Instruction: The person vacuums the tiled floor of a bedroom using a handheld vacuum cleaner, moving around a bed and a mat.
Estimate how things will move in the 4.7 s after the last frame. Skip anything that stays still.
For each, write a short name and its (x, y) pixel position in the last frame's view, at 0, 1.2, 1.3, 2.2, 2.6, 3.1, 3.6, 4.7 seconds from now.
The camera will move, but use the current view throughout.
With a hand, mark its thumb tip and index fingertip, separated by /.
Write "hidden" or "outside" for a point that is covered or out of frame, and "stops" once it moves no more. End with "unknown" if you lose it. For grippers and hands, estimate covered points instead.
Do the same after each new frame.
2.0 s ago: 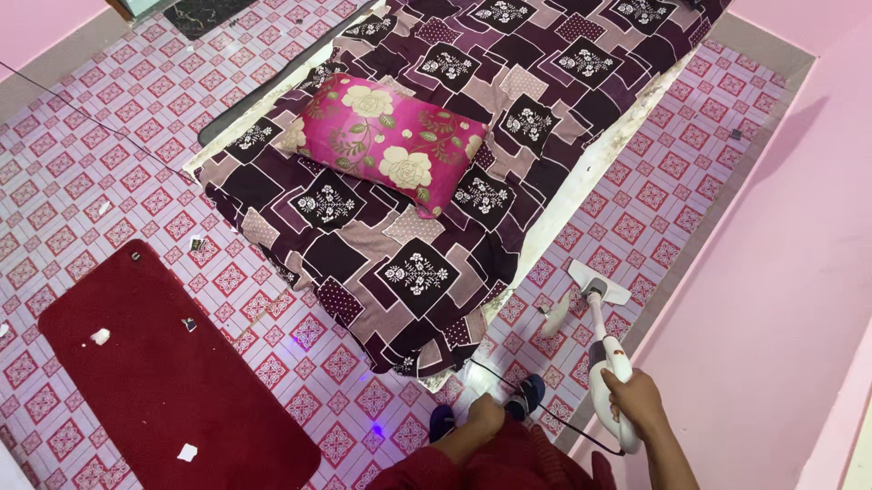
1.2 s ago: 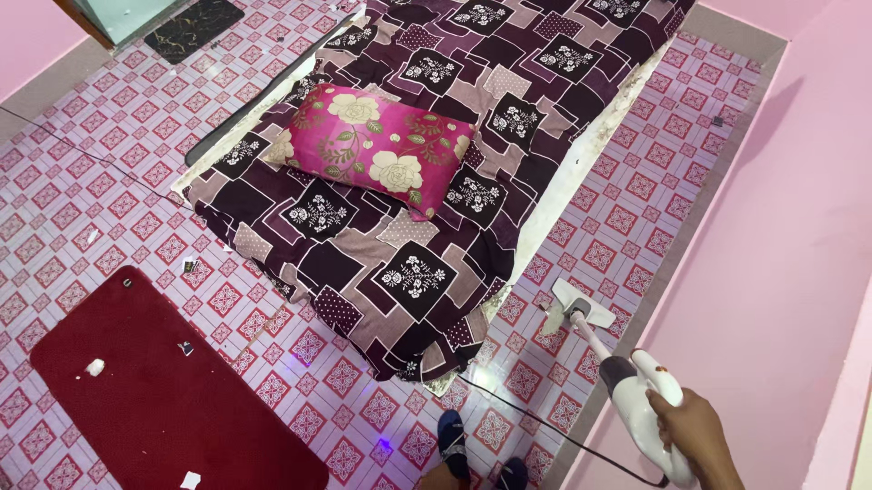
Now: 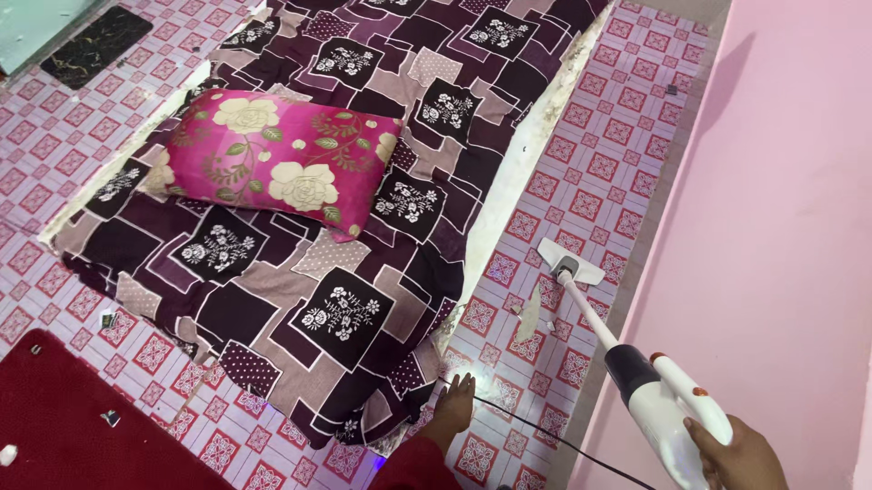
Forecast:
white stick vacuum cleaner: (627, 367) (576, 370) (566, 372) (632, 295) (664, 232) (674, 148) (664, 95) (696, 6)
black power cord: (531, 423) outside outside (615, 171) (569, 176) (557, 196) (550, 190) outside
left hand: (464, 409)/(474, 374) outside outside (793, 236)/(775, 228) (705, 181)/(707, 180) (561, 158)/(561, 157) (565, 109)/(561, 112) (701, 20)/(697, 33)
right hand: (688, 422)/(700, 433) (594, 386)/(607, 399) (582, 385)/(594, 396) (635, 287)/(646, 295) (668, 232)/(671, 243) (693, 160)/(697, 169) (672, 114)/(673, 113) (692, 24)/(690, 27)

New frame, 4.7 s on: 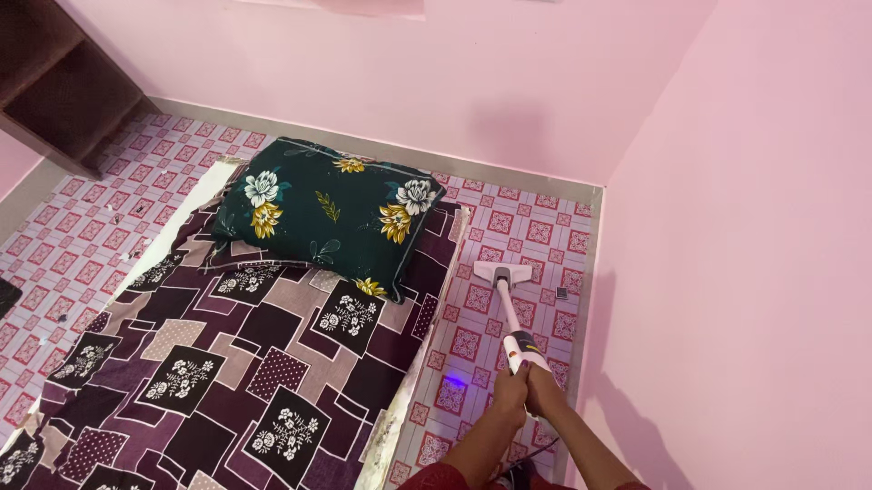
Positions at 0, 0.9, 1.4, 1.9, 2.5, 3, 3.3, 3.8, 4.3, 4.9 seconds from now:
white stick vacuum cleaner: (518, 340) (516, 205) (482, 168) (459, 141) (443, 136) (447, 124) (451, 125) (441, 125) stops
black power cord: (541, 449) (541, 449) (541, 449) (541, 449) (541, 449) (462, 169) (451, 177) (467, 192) (441, 261) (449, 211)
left hand: (526, 362)/(529, 368) (539, 207)/(541, 214) (503, 169)/(506, 178) (479, 129)/(477, 137) (462, 126)/(463, 135) (454, 175)/(456, 178) (433, 195)/(433, 192) (455, 222)/(456, 215) (408, 310)/(399, 297) (411, 245)/(407, 250)
right hand: (513, 378)/(516, 370) (539, 217)/(541, 227) (504, 166)/(499, 177) (484, 141)/(485, 146) (464, 132)/(472, 139) (466, 123)/(473, 124) (470, 116)/(474, 117) (453, 121)/(457, 123) (453, 117)/(455, 121) (463, 121)/(466, 122)

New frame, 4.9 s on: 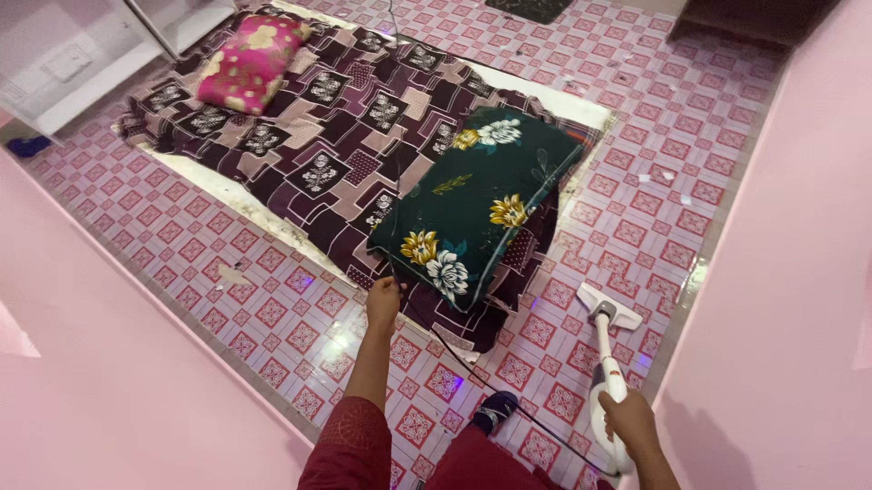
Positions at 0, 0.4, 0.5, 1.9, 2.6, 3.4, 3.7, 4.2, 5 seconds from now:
white stick vacuum cleaner: (606, 367) (606, 361) (608, 358) (672, 263) (691, 251) (700, 209) (699, 197) (693, 177) (711, 135)
black power cord: (429, 329) (437, 57) stops
left hand: (396, 279)/(398, 277) (578, 362)/(575, 365) (596, 372)/(588, 380) (662, 268)/(665, 283) (677, 259)/(680, 269) (693, 225)/(693, 237) (691, 208)/(691, 220) (685, 185)/(685, 199) (703, 145)/(703, 155)
right hand: (600, 395)/(606, 404) (588, 385)/(596, 391) (589, 385)/(594, 392) (644, 277)/(639, 283) (660, 272)/(657, 277) (674, 236)/(672, 241) (669, 220)/(671, 223) (674, 192)/(669, 200) (688, 155)/(688, 160)

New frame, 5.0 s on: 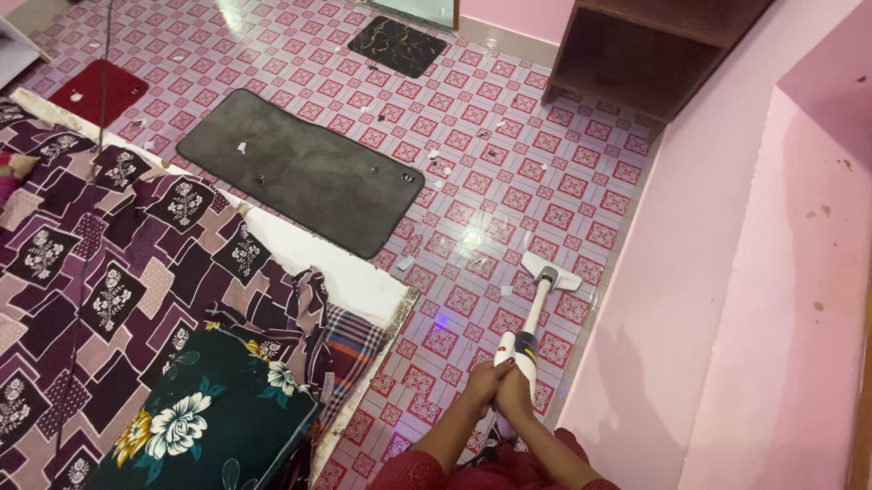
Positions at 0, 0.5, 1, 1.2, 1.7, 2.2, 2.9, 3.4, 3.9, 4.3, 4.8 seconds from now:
white stick vacuum cleaner: (525, 340) (510, 356) (471, 432) (455, 476) outside outside outside outside outside outside outside
black power cord: (84, 272) (84, 272) (84, 272) (84, 272) (84, 272) (84, 272) outside outside outside outside outside
left hand: (510, 362)/(515, 369) (506, 377)/(504, 382) (479, 470)/(475, 468) outside outside outside outside outside outside outside outside
right hand: (493, 373)/(498, 372) (481, 392)/(483, 396) (454, 474)/(459, 476) outside outside outside outside outside outside outside outside

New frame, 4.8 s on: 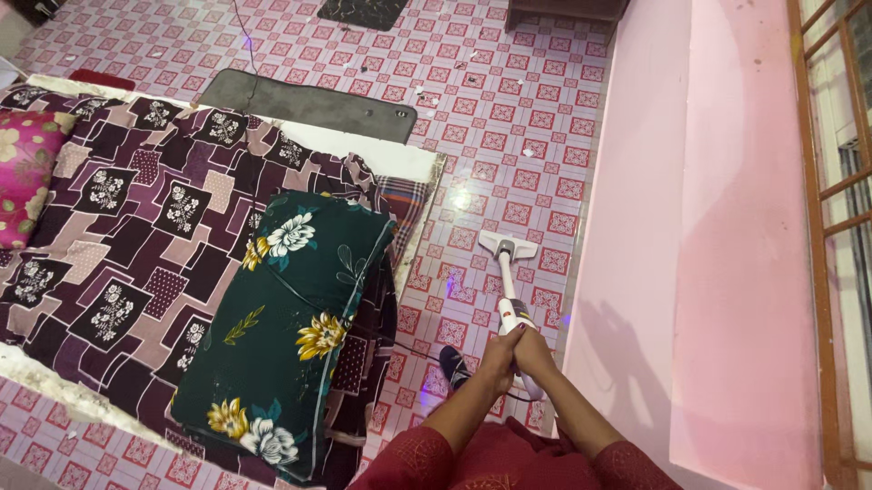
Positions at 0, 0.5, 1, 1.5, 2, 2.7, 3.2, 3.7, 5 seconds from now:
white stick vacuum cleaner: (511, 308) (518, 258) (516, 227) (531, 203) (561, 158) (564, 108) (552, 79) (562, 54) (560, 72)
left hand: (520, 327)/(527, 338) (530, 275)/(532, 287) (517, 242)/(520, 255) (526, 217)/(529, 233) (560, 174)/(560, 188) (570, 123)/(568, 138) (556, 93)/(555, 106) (560, 60)/(561, 78) (573, 79)/(574, 92)
right hand: (507, 338)/(509, 343) (515, 287)/(516, 292) (505, 254)/(508, 258) (514, 229)/(516, 237) (553, 182)/(549, 189) (559, 130)/(560, 137) (545, 95)/(543, 101) (552, 76)/(552, 83) (562, 88)/(565, 95)

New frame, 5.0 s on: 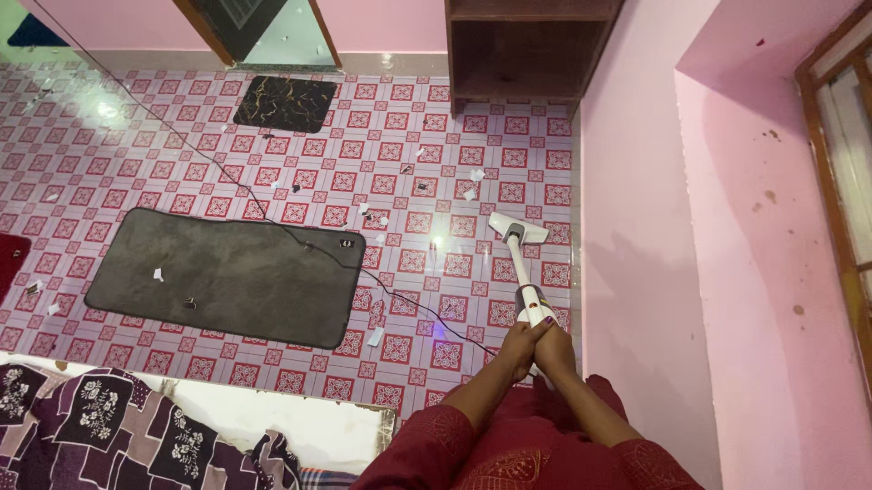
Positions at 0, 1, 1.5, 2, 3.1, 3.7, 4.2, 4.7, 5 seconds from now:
white stick vacuum cleaner: (529, 294) outside outside outside (515, 457) (483, 330) (455, 249) (445, 215) (447, 215)
left hand: (548, 319)/(551, 327) outside outside outside outside (507, 360)/(512, 358) (470, 269)/(478, 272) (464, 237)/(464, 251) (471, 233)/(469, 250)
right hand: (534, 325)/(540, 324) outside outside outside outside (505, 382)/(505, 373) (472, 287)/(475, 280) (468, 251)/(468, 252) (470, 247)/(474, 249)

